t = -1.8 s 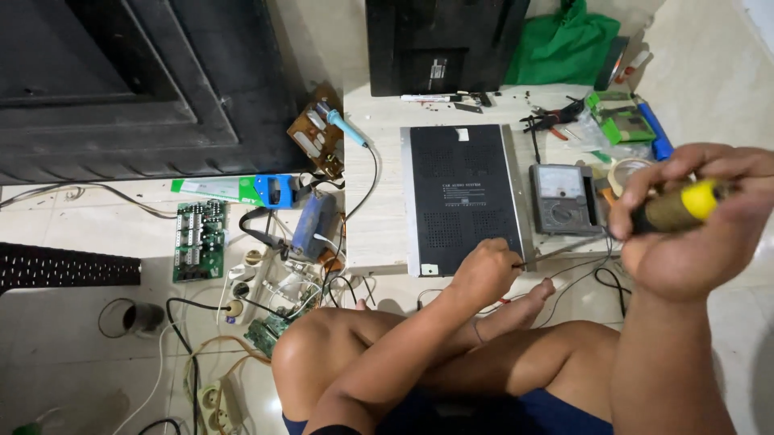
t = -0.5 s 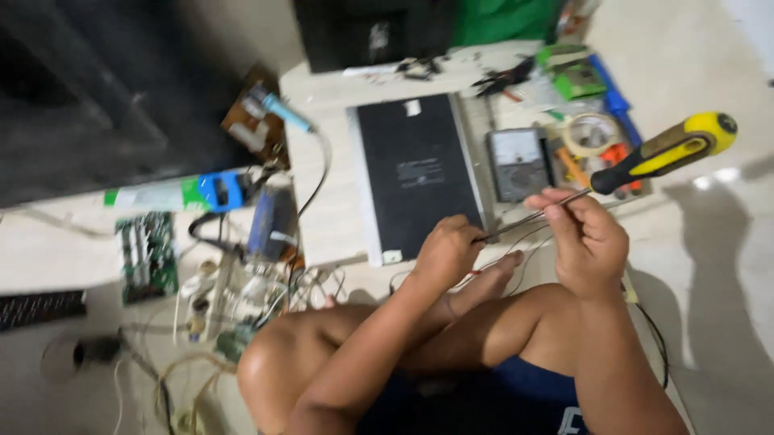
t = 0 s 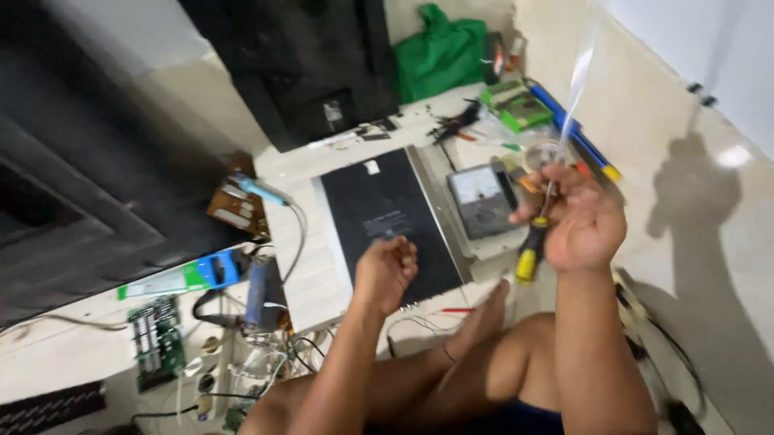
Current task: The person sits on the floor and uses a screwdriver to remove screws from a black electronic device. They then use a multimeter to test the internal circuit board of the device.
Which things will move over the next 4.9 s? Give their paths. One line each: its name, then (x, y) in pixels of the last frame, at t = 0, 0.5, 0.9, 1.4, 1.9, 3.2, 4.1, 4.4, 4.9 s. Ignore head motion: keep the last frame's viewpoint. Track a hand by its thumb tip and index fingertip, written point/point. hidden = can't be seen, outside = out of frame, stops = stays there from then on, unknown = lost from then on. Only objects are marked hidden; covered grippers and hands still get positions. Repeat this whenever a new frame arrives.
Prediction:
yellow and black screwdriver: (544, 215) (567, 197) (557, 157) (518, 172) (524, 191) (571, 220) stops
black amplifier cover plate: (387, 225) (387, 225) (387, 225) (387, 225) (387, 225) (396, 234) (393, 242) (393, 242) (369, 241)
left hand: (398, 243)/(403, 242) (335, 149)/(328, 153) (331, 149)/(332, 156) (352, 169)/(354, 161) (400, 321)/(395, 299) (369, 173)/(365, 165) (385, 164)/(379, 165) (390, 154)/(380, 164) (311, 138)/(312, 144)
right hand: (578, 197)/(546, 171) (567, 179)/(561, 161) (571, 192)/(557, 173) (532, 186)/(518, 173) (532, 200)/(518, 185) (469, 311)/(460, 301) (465, 311)/(454, 308) (467, 317)/(456, 313) (443, 309)/(440, 313)

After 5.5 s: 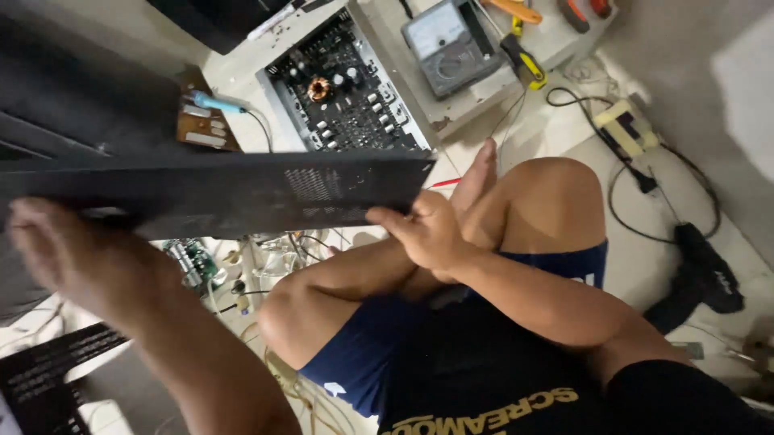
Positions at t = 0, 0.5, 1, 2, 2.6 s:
black amplifier cover plate: (230, 193) outside outside outside outside
left hand: (31, 207)/(24, 192) (383, 248)/(391, 233) (390, 257)/(385, 239) stops
right hand: (371, 213)/(384, 223) outside outside outside outside

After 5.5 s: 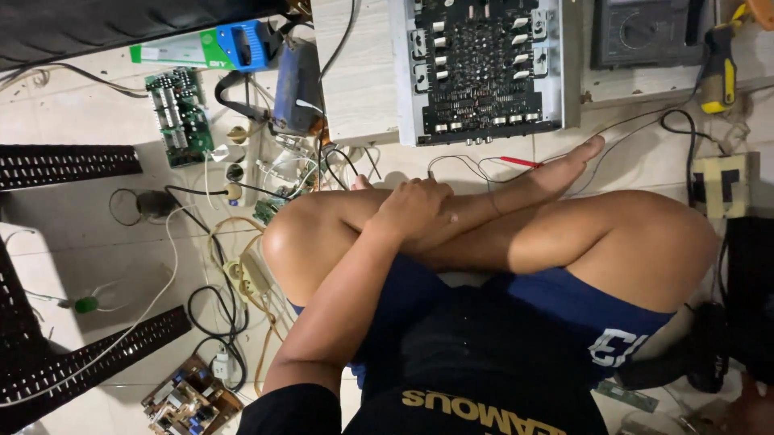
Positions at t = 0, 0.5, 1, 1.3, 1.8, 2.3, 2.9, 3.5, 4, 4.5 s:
amplifier chassis with circuit board: (484, 66) (484, 66) (484, 66) (484, 66) (484, 66) (484, 66) (484, 66) (484, 66) (484, 66) (465, 24)
red multimeter probe: (519, 161) (519, 161) (519, 161) (519, 161) hidden hidden hidden (544, 182) (690, 146) (575, 61)
black multimeter probe: (431, 176) (431, 176) (431, 176) hidden hidden hidden hidden hidden (298, 175) (356, 57)
left hand: (450, 213)/(446, 197) (454, 217)/(446, 199) (447, 218)/(445, 200) (449, 210)/(447, 193) (428, 151)/(423, 152) (416, 158)/(423, 148) (435, 205)/(435, 170) (368, 209)/(384, 194) (349, 203)/(339, 153) (381, 20)/(363, 31)

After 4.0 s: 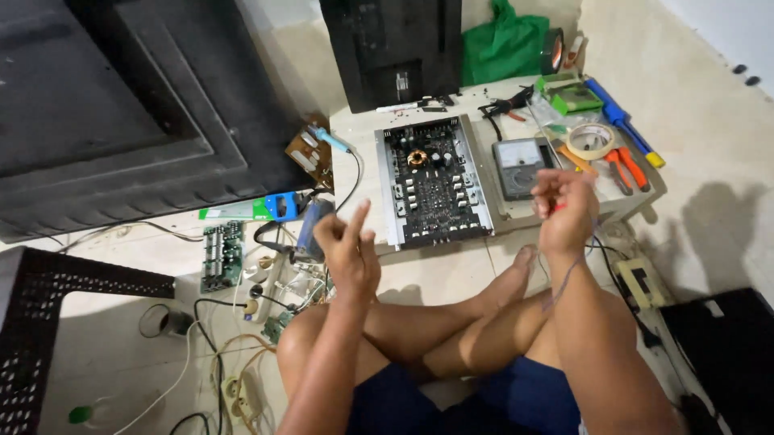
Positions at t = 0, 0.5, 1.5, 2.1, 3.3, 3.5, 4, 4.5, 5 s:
amplifier chassis with circuit board: (433, 184) (433, 178) (443, 195) (435, 179) (429, 170) (428, 168) (433, 169) (431, 172) (426, 176)
red multimeter probe: (558, 208) (498, 188) (503, 204) (507, 209) (504, 207) (502, 206) (506, 209) (502, 207) (499, 205)
black multimeter probe: (336, 234) (369, 190) (383, 208) (375, 206) (370, 209) (371, 206) stops
left hand: (370, 232)/(366, 203) (385, 171)/(374, 182) (399, 200)/(385, 187) (389, 190)/(377, 176) (381, 187)/(379, 182) (381, 186)/(378, 181) stops
right hand: (581, 177)/(541, 175) (474, 187)/(495, 183) (488, 201)/(502, 197) (486, 201)/(501, 197) (485, 195)/(492, 197) (485, 195)/(491, 194) (488, 198)/(494, 203) (484, 197)/(495, 211) (481, 197)/(486, 203)

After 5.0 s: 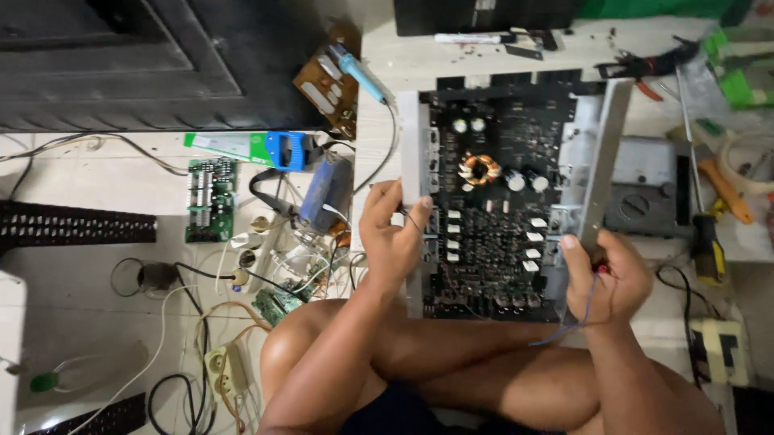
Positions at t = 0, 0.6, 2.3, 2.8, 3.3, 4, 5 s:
amplifier chassis with circuit board: (498, 196) (490, 197) (450, 228) (470, 195) stops
red multimeter probe: (601, 267) (594, 257) hidden hidden (546, 270) (567, 282) (570, 268)
black multimeter probe: (400, 209) (407, 202) (369, 192) (377, 219) (385, 244) (390, 256) (393, 232)
left hand: (424, 198)/(415, 178) (427, 189)/(413, 168) (412, 196)/(402, 166) (386, 246)/(373, 214) (400, 246)/(388, 222) (409, 254)/(392, 231) (413, 230)/(400, 209)
right hand: (572, 238)/(575, 245) (556, 232)/(580, 233) unknown

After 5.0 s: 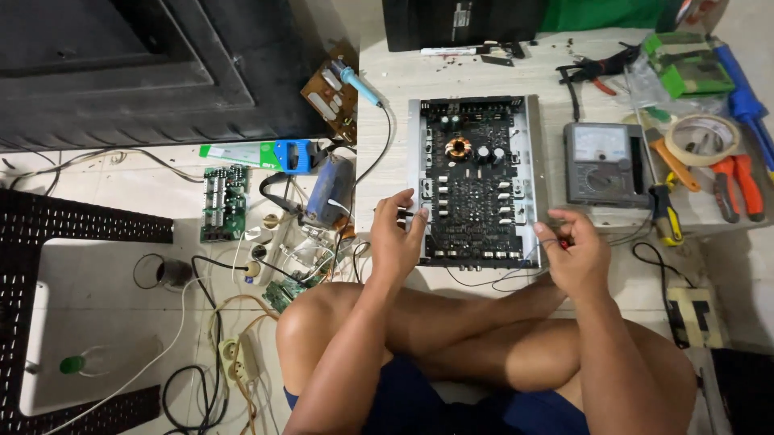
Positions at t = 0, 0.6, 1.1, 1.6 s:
black multimeter probe: (404, 214) (386, 214) (372, 215) hidden
left hand: (422, 211)/(409, 193) (429, 200)/(421, 185) (411, 229)/(409, 193) (419, 234)/(417, 204)
right hand: (538, 227)/(551, 216) (486, 192)/(494, 189) unknown

